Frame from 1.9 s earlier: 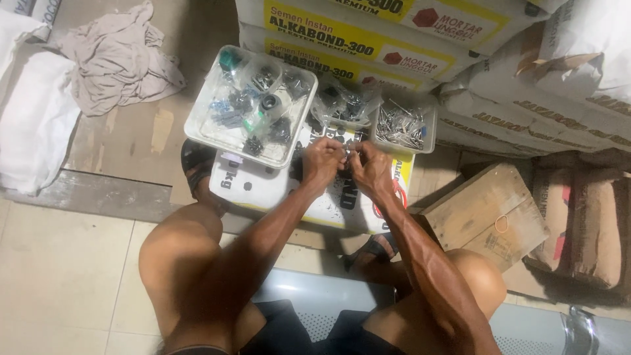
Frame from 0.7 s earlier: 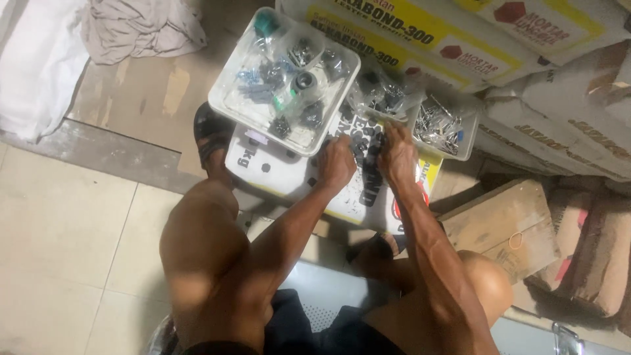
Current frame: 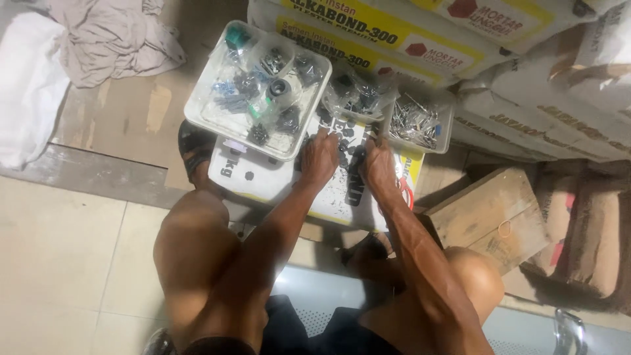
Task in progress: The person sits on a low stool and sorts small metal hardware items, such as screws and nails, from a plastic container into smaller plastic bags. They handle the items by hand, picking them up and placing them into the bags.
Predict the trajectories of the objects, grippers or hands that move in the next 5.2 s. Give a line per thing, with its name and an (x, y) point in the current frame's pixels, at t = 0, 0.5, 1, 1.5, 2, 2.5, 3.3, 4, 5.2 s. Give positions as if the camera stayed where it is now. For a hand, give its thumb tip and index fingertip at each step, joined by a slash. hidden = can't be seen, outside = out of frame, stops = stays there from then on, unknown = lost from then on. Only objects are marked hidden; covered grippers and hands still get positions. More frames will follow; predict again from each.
black rubber washer: hidden (355, 133) (381, 136) (369, 135) (371, 139) hidden hidden hidden hidden
silver nail: hidden (394, 138) (404, 143) (383, 137) (375, 137) (361, 147) hidden hidden hidden
left hand: (331, 142)/(335, 145) (353, 139)/(354, 127) (374, 127)/(372, 118) (366, 123)/(365, 118) (364, 132)/(371, 128) (343, 150)/(346, 150) (339, 163)/(342, 164) (349, 140)/(352, 138) (348, 150)/(350, 152)
right hand: (365, 162)/(365, 151) (401, 139)/(401, 130) (408, 139)/(411, 134) (386, 146)/(385, 135) (372, 141)/(385, 120) (359, 151)/(368, 150) (372, 176)/(372, 179) (380, 155)/(379, 148) (367, 152)/(366, 150)

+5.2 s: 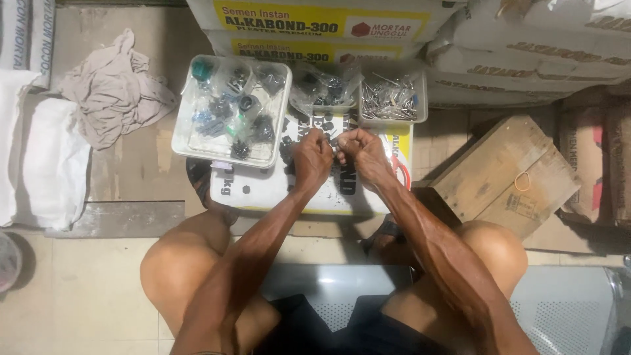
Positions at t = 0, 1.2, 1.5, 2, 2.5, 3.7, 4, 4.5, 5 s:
silver nail: hidden hidden hidden hidden (350, 145) (335, 123) (338, 135) hidden hidden
left hand: (325, 144)/(328, 145) (336, 164)/(340, 157) (335, 163)/(337, 164) (332, 159)/(334, 160) (329, 142)/(325, 127) (336, 127)/(340, 120) (332, 138)/(339, 132) (320, 146)/(320, 145) (313, 142)/(314, 147)
right hand: (341, 141)/(339, 139) (359, 141)/(359, 137) (365, 174)/(365, 171) (369, 167)/(366, 162) (355, 151)/(351, 151) (336, 133)/(336, 112) (335, 139)/(337, 129) (359, 147)/(356, 145) (360, 162)/(363, 156)

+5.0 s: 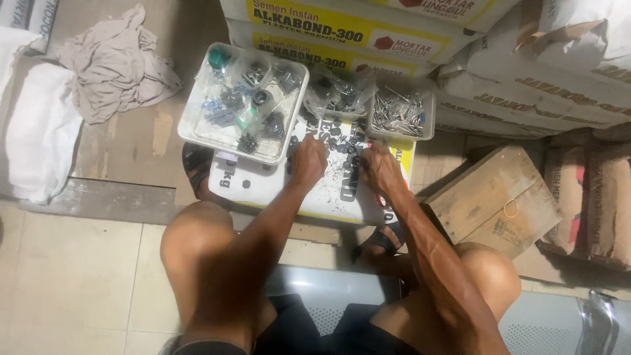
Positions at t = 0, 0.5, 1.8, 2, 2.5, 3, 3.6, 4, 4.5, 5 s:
black rubber washer: hidden (340, 134) (360, 134) (356, 134) hidden hidden hidden hidden hidden hidden
silver nail: hidden hidden hidden hidden hidden hidden (350, 153) (337, 161) (337, 162) (349, 150)
left hand: (319, 144)/(319, 150) (339, 133)/(339, 128) (360, 136)/(358, 130) (359, 133)/(356, 129) (318, 152)/(314, 147) (328, 155)/(326, 158) (321, 152)/(325, 149) (327, 149)/(330, 143) (328, 150)/(330, 146) (340, 151)/(346, 147)
right hand: (363, 170)/(366, 165) (358, 145)/(356, 136) (363, 135)/(363, 128) (362, 132)/(363, 123) (353, 158)/(353, 150) (373, 173)/(374, 170) (356, 159)/(350, 150) (344, 166)/(339, 161) (343, 165)/(340, 164) (350, 153)/(349, 149)

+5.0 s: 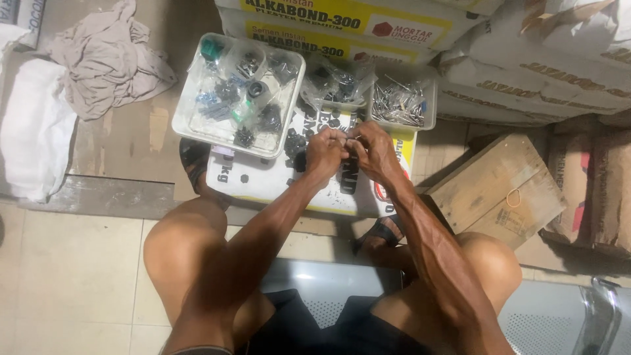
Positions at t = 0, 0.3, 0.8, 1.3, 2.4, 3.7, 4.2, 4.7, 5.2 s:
left hand: (340, 142)/(346, 137) (314, 142)/(319, 140) (312, 149)/(313, 152) (325, 144)/(325, 148) (335, 132)/(342, 130) (316, 148)/(316, 150) (320, 144)/(324, 146) (329, 141)/(330, 137) (341, 149)/(346, 145)
right hand: (351, 144)/(349, 140) (359, 148)/(360, 146) (388, 168)/(383, 162) (376, 168)/(373, 160) (351, 153)/(348, 143) (379, 167)/(378, 159) (374, 171)/(370, 162) (349, 160)/(341, 150) (349, 152)/(353, 140)

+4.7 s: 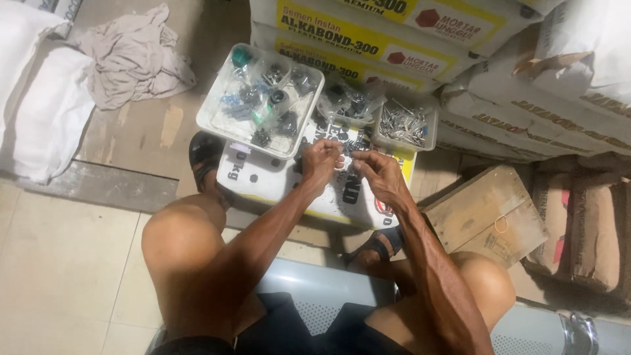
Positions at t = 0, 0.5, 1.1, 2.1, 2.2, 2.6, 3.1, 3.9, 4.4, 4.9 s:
silver nail: hidden hidden hidden (374, 162) (376, 161) (411, 157) (379, 151) (361, 142) hidden hidden
left hand: (339, 148)/(340, 145) (349, 157)/(354, 154) (321, 155)/(326, 145) (333, 150)/(334, 151) (341, 156)/(342, 158) (368, 146)/(367, 141) (367, 143)/(365, 136) (357, 143)/(361, 140) (330, 178)/(331, 176) (318, 176)/(319, 176)
right hand: (357, 165)/(351, 155) (357, 160)/(361, 149) (363, 155)/(368, 157) (376, 172)/(373, 166) (381, 168)/(376, 163) (415, 164)/(416, 155) (388, 158)/(385, 147) (367, 146)/(364, 140) (368, 159)/(371, 157) (381, 173)/(381, 179)

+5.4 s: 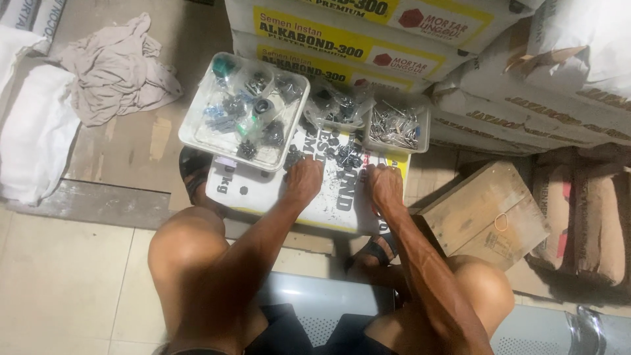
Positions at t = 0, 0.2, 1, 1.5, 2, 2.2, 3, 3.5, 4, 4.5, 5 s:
silver nail: hidden (364, 171) (348, 154) (351, 153) hidden hidden hidden hidden hidden hidden hidden
black rubber washer: hidden hidden hidden hidden hidden hidden hidden (348, 151) (348, 156) (334, 160) (330, 160)
silver nail: hidden hidden hidden hidden hidden hidden (379, 156) (361, 156) (358, 160) (343, 167) (335, 161)
left hand: (316, 167)/(313, 173) (323, 167)/(322, 171) (341, 146)/(340, 143) (343, 154)/(348, 152) (320, 172)/(318, 170) (310, 174)/(310, 173) (317, 166)/(319, 168) (344, 151)/(346, 145) (346, 156)/(346, 150) (330, 158)/(335, 156) (324, 154)/(325, 148)
right hand: (373, 175)/(369, 179) (366, 179)/(367, 179) (357, 161)/(352, 150) (354, 153)/(354, 142) (354, 161)/(356, 161) (371, 166)/(369, 163) (379, 171)/(378, 165) (372, 163)/(367, 155) (366, 165)/(361, 162) (346, 174)/(343, 173) (341, 164)/(337, 162)

